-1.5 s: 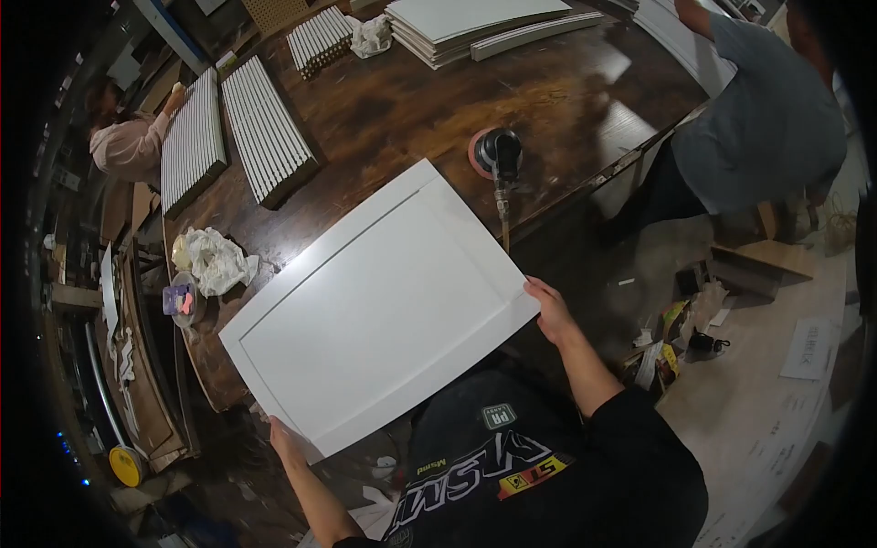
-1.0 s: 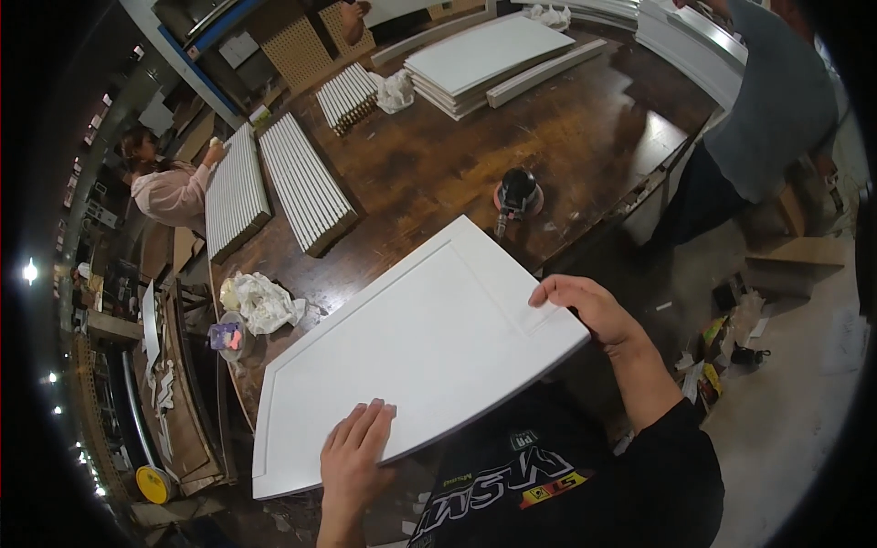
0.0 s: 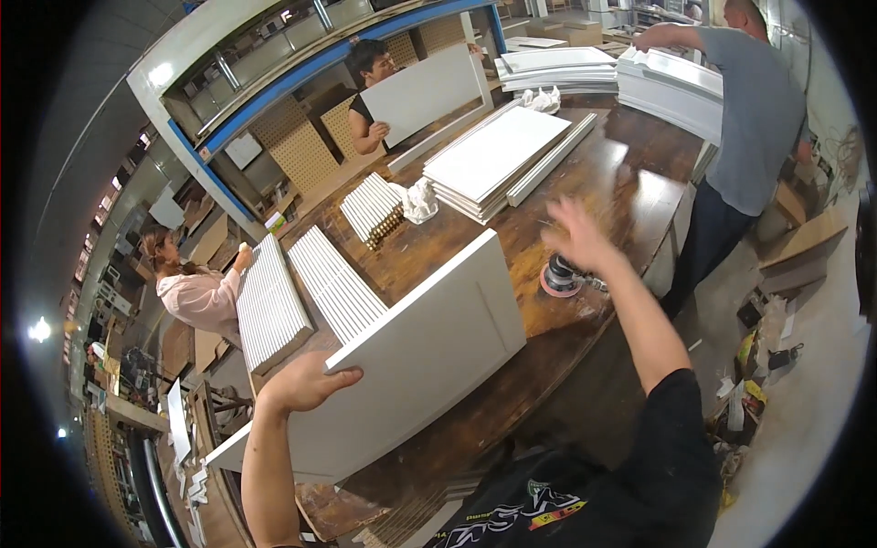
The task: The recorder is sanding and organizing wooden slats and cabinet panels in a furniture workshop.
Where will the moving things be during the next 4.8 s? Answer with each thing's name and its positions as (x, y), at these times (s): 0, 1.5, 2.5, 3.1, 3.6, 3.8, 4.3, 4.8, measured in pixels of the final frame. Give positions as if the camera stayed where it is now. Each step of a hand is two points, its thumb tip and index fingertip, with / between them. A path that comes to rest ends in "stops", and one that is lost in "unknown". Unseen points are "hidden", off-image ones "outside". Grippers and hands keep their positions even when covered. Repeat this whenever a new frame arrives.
white cabinet door panel: (404, 363) (380, 355) (393, 365) (486, 471) (480, 464) (476, 463) (473, 459) (472, 469)
left hand: (361, 372)/(353, 362) (365, 324)/(350, 309) (441, 317)/(415, 306) (525, 530)/(532, 500) (535, 515)/(544, 493) (537, 513)/(543, 489) (537, 513)/(542, 489) (544, 512)/(544, 490)
right hand: (543, 236)/(550, 202) (555, 325)/(558, 289) (488, 274)/(478, 265) (631, 367)/(591, 386) (605, 405)/(593, 412) (608, 444)/(610, 422) (633, 405)/(627, 404) (622, 308)/(608, 320)

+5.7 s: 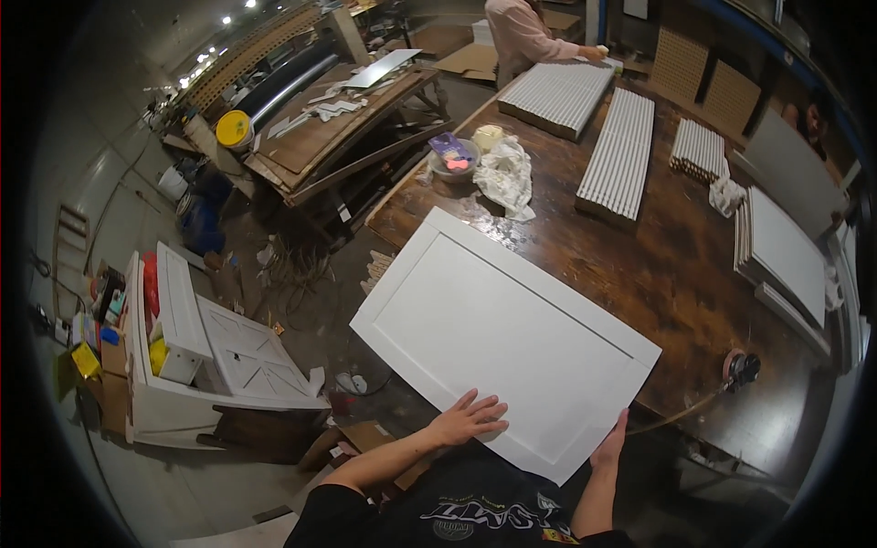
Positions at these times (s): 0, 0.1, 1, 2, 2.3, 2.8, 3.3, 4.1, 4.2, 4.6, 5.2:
white cabinet door panel: (500, 340) (502, 337) (425, 348) (421, 336) (419, 334) (419, 334) hidden hidden hidden hidden hidden
orbital sander with air hose: (740, 369) (740, 369) (740, 369) (740, 369) (740, 369) (740, 369) (740, 369) (740, 365) (736, 364) (751, 382) (757, 382)
left hand: (477, 422)/(507, 418) (479, 421)/(508, 416) (415, 412)/(414, 390) (379, 452)/(380, 453) (386, 399)/(385, 398) (466, 377)/(470, 373) (556, 318)/(557, 301) (550, 317)/(557, 306) (549, 312)/(557, 304) (553, 312)/(559, 305) (545, 317)/(551, 308)
right hand: (629, 410)/(606, 399) (623, 399)/(602, 391) (409, 337)/(422, 332) (406, 335)/(411, 330) (506, 404)/(501, 412) (605, 450)/(596, 453) (679, 405)/(691, 406) (735, 364)/(762, 373) (729, 365)/(756, 367) (748, 396)/(771, 378) (674, 349)/(691, 344)

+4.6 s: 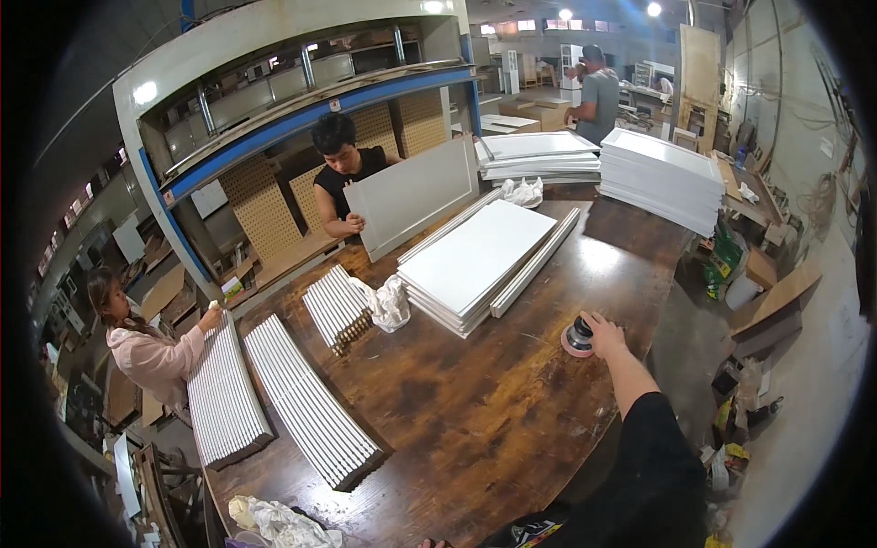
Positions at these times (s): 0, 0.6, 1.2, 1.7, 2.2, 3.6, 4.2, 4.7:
bundle of long white slats: (296, 404) (296, 404) (296, 404) (295, 406) (292, 401) outside (467, 491) (454, 454)
left hand: (446, 543)/(441, 539) outside/(441, 543) (350, 470)/(310, 461) (353, 475)/(309, 461) (350, 475)/(303, 456) outside outside/(429, 538) (415, 533)/(394, 491)
right hand: (592, 340)/(585, 310) (520, 430)/(521, 409) (528, 422)/(529, 405) (531, 421)/(533, 406) (529, 423)/(530, 407) (379, 533)/outside (504, 434)/(464, 451) (581, 346)/(577, 341)

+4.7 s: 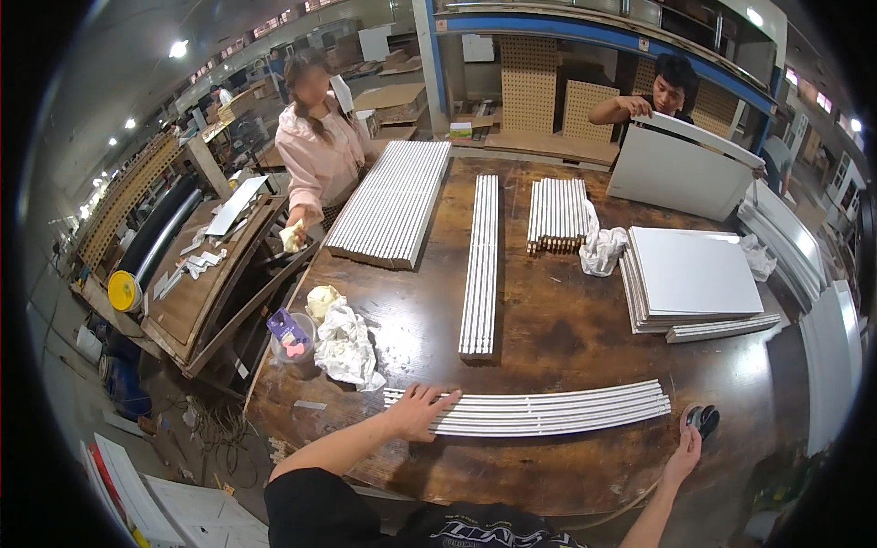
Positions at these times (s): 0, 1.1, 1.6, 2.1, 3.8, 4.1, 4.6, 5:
bundle of long white slats: (532, 412) (500, 440) stops
bundle of short white doweled slats: (544, 214) (544, 214) (543, 214) (547, 307) (586, 400) (585, 376) stops
left hand: (431, 435)/(458, 393) (446, 446)/(457, 406) (446, 450)/(458, 406) (449, 440)/(459, 398) (515, 461)/(535, 421) stops
right hand: (685, 430)/(687, 423) (526, 246)/(557, 240) (524, 240)/(546, 224) (547, 353)/(569, 318) (601, 453)/(606, 403) (607, 406)/(595, 363) (633, 394)/(640, 358) (694, 440)/(721, 416)

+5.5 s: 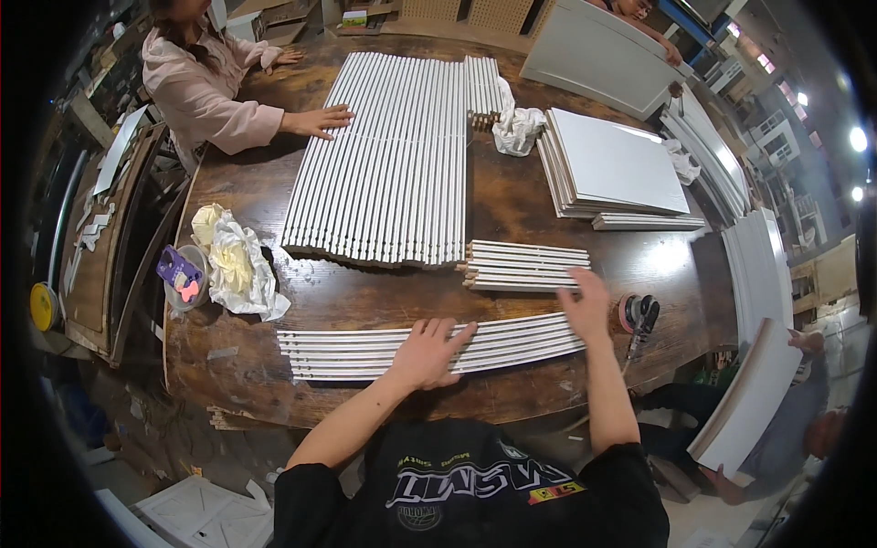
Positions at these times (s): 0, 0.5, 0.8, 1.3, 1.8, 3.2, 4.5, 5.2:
short white rail with dowels: hidden hidden hidden (538, 295) (491, 310) (409, 310) (386, 341) (298, 385)
left hand: (458, 372)/(472, 323) (460, 372)/(475, 324) (467, 369)/(475, 322) (471, 287)/(466, 284) (471, 321)/(474, 309) (362, 306)/(370, 301) (329, 378)/(298, 366) (343, 384)/(316, 374)
right hand: (563, 291)/(573, 269) (514, 295)/(512, 242) (514, 309)/(515, 255) (524, 338)/(535, 316) (511, 291)/(475, 283) (513, 340)/(508, 312) (454, 287)/(402, 269) (321, 357)/(294, 347)

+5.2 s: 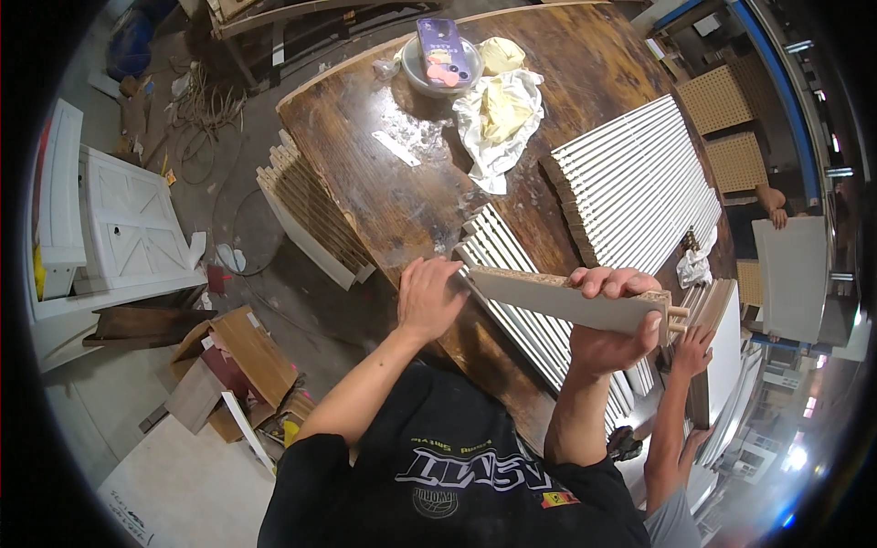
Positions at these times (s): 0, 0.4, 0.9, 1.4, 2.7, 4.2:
short white rail with dowels: (569, 300) (551, 310) (518, 303) (525, 299) (536, 300) (576, 312)
long white slat: (514, 336) (509, 341) (509, 341) (509, 341) (509, 341) (556, 375)
left hand: (463, 290)/(458, 261) (517, 305)/(506, 259) (541, 299)/(538, 286) (542, 306)/(531, 278) (511, 303)/(496, 261) (467, 304)/(465, 287)
right hand: (656, 320)/(628, 284) (592, 351)/(566, 292) (613, 377)/(595, 308) (599, 358)/(582, 302) (573, 351)/(542, 293) (588, 324)/(545, 273)

